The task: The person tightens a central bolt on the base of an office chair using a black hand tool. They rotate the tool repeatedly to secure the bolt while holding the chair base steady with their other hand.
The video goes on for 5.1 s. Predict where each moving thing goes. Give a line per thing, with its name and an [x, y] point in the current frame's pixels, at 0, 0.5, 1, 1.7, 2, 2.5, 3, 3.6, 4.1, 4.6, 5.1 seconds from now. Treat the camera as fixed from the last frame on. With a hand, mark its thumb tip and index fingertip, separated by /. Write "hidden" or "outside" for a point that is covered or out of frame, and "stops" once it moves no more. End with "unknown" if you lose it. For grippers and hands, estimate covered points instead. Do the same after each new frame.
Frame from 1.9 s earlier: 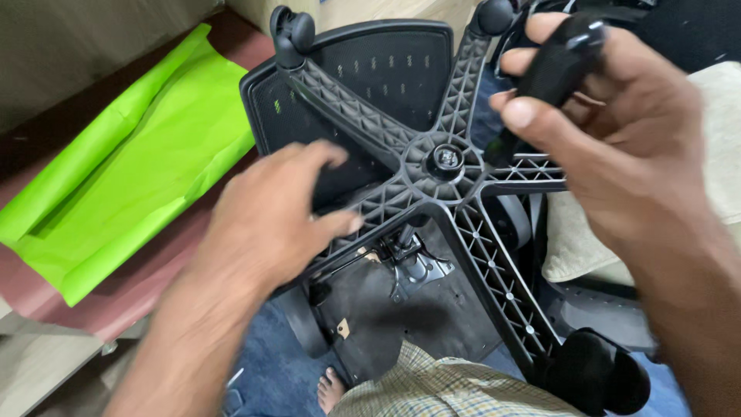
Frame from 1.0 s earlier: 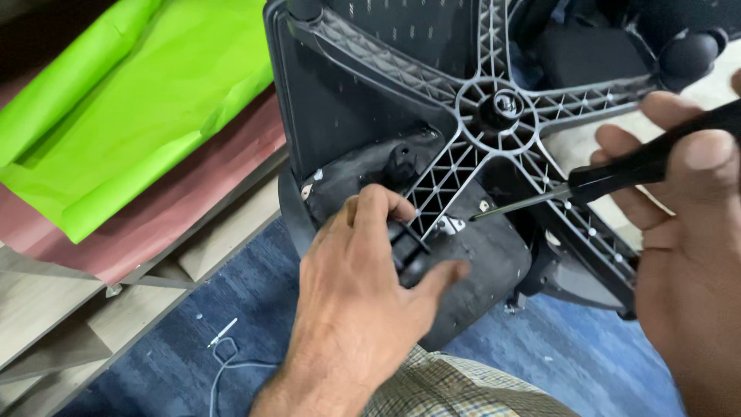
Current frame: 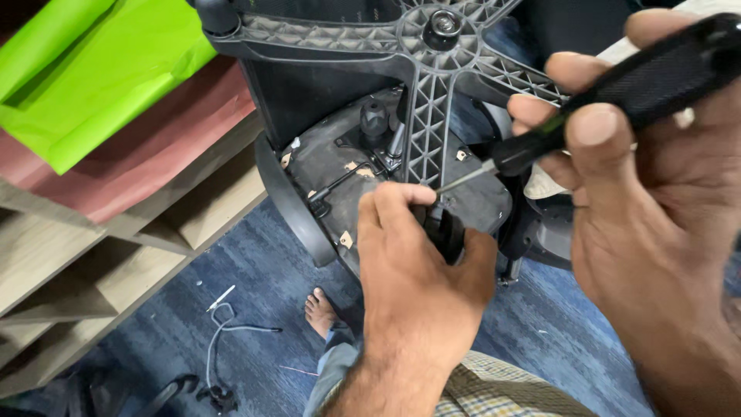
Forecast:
black-handled screwdriver: [591, 114] [578, 124] [514, 155] [466, 161] [445, 141] [481, 136] [472, 160] [480, 161] [461, 159] [441, 170] [459, 174]
five-spoke office chair base with casters: [439, 35] [440, 40] [425, 45] [416, 51] stops
left hand: [467, 233]/[421, 197] [496, 243]/[432, 205] [488, 276]/[427, 207] [453, 212]/[438, 163] [399, 222]/[424, 132] [445, 210]/[444, 144] [457, 227]/[452, 156] [439, 239]/[453, 160] [427, 248]/[445, 158] [417, 241]/[440, 156] [440, 238]/[470, 192]
right hand: [601, 108]/[637, 52] [565, 118]/[605, 48] [499, 175]/[547, 61] [431, 172]/[468, 91] [432, 171]/[441, 66] [467, 158]/[476, 72] [451, 200]/[470, 100] [460, 207]/[490, 83] [433, 193]/[475, 58] [407, 210]/[437, 92] [420, 213]/[462, 115]

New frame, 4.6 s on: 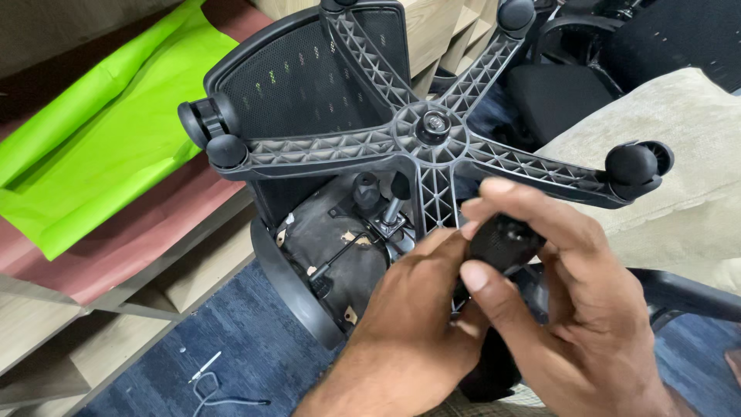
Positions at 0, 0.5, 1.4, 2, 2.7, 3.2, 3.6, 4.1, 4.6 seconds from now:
black-handled screwdriver: [498, 247] [513, 249] [524, 250] [528, 253] [508, 234] [498, 231] [481, 217] [495, 209] [517, 212]
left hand: [478, 307]/[491, 233] [499, 304]/[520, 262] [494, 301]/[486, 256] [487, 300]/[487, 242] [494, 268]/[483, 245] [471, 284]/[455, 251] [450, 274]/[465, 224] [484, 267]/[465, 225] [500, 270]/[467, 246]
right hand: [473, 282]/[495, 190] [484, 284]/[520, 207] [508, 287]/[526, 214] [510, 287]/[540, 210] [472, 256]/[509, 186] [456, 244]/[496, 174] [469, 250]/[489, 162] [472, 232]/[490, 155] [483, 237]/[512, 169]

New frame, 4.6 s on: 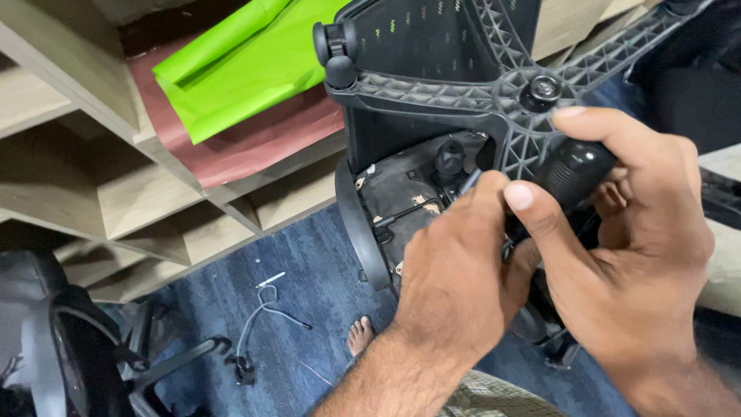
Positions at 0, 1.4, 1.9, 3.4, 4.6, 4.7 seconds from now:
black-handled screwdriver: [565, 181] [503, 201] [515, 200] [573, 148] [550, 150] [551, 148]
left hand: [530, 244]/[501, 208] [472, 255]/[474, 213] [469, 262]/[467, 225] [510, 233]/[534, 209] [500, 223]/[497, 229] [498, 222]/[495, 229]
right hand: [514, 195]/[567, 122] [465, 206]/[507, 135] [465, 201]/[520, 129] [541, 176]/[626, 54] [516, 181]/[580, 70] [519, 179]/[578, 71]

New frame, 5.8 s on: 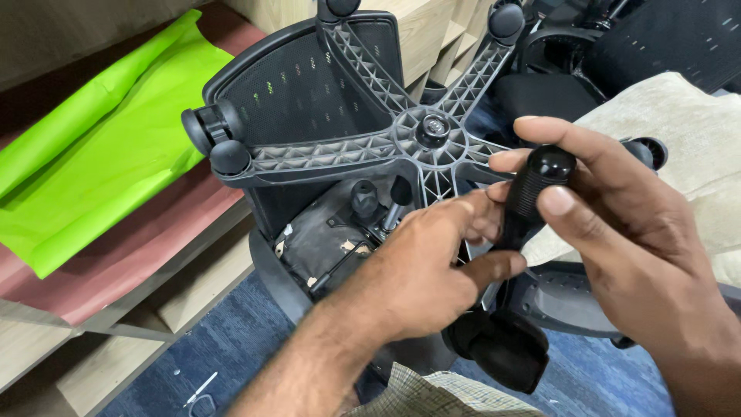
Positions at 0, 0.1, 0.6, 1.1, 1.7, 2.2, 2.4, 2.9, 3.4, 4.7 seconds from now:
black-handled screwdriver: [527, 202] [533, 199] [531, 201] [525, 198] [526, 208] [520, 208] [528, 208] [536, 202] [547, 178] [497, 201]
left hand: [525, 264]/[504, 225] [521, 255]/[522, 222] [528, 263]/[522, 231] [507, 276]/[510, 244] [498, 271]/[496, 237] [524, 281]/[510, 218] [505, 270]/[515, 231] [532, 269]/[535, 194] [523, 254]/[523, 218] [496, 268]/[495, 228]
right hand: [551, 193]/[527, 131] [564, 192]/[535, 134] [540, 212]/[539, 104] [536, 223]/[537, 121] [534, 217]/[509, 157] [505, 233]/[510, 141] [538, 224]/[524, 136] [527, 225]/[540, 114] [525, 209]/[566, 95] [474, 219]/[484, 147]

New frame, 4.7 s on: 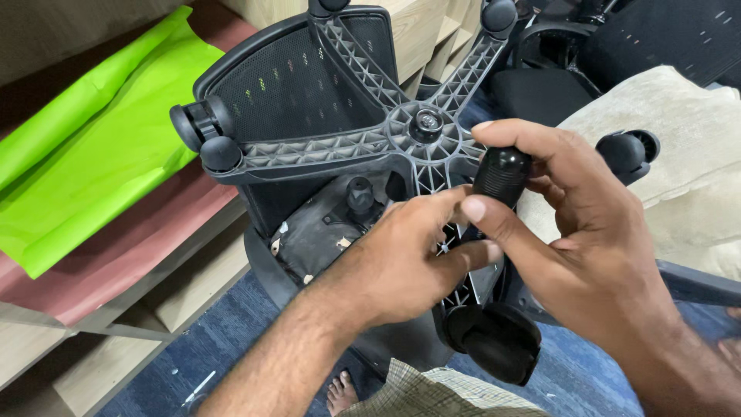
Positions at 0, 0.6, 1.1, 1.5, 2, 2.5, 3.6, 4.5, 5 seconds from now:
black-handled screwdriver: [496, 190] [502, 189] [498, 183] [506, 157] [480, 174] [482, 182] [497, 179] [496, 195] [504, 185]
left hand: [494, 257]/[493, 218] [480, 247]/[486, 213] [504, 251]/[491, 215] [508, 230]/[501, 221] [479, 243]/[477, 229] [484, 245]/[488, 213] [469, 255]/[475, 235] [466, 263]/[476, 215] [469, 253]/[480, 219]
right hand: [472, 208]/[482, 135] [494, 210]/[501, 133] [485, 217]/[498, 125] [492, 191]/[522, 86] [475, 206]/[482, 113] [473, 200]/[468, 131] [472, 202]/[477, 134] [465, 227]/[482, 138] [474, 223]/[494, 132]

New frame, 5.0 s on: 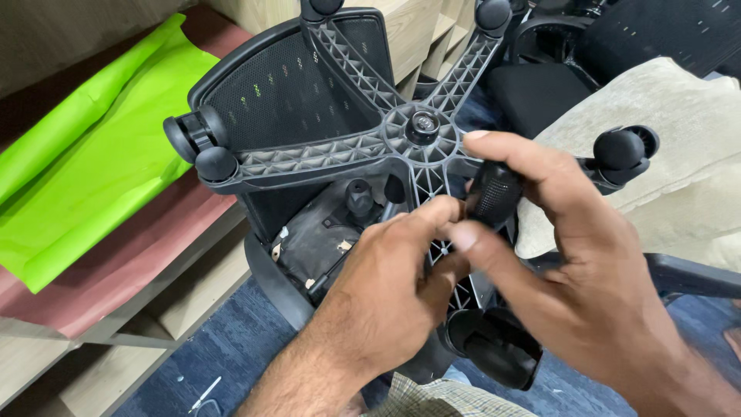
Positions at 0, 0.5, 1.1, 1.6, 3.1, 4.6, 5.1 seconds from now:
black-handled screwdriver: [490, 199] [491, 171] [472, 203] [463, 183] [457, 169] [462, 168] [470, 163]
left hand: [457, 268]/[467, 233] [477, 240]/[460, 213] [446, 266]/[452, 236] [454, 242]/[448, 219] [471, 229]/[469, 200] [468, 233]/[474, 188] [470, 233]/[459, 214]
right hand: [461, 239]/[475, 147] [464, 214]/[496, 98] [435, 239]/[462, 154] [444, 218]/[464, 134] [451, 197]/[435, 122] [443, 202]/[440, 110] [459, 196]/[460, 98]

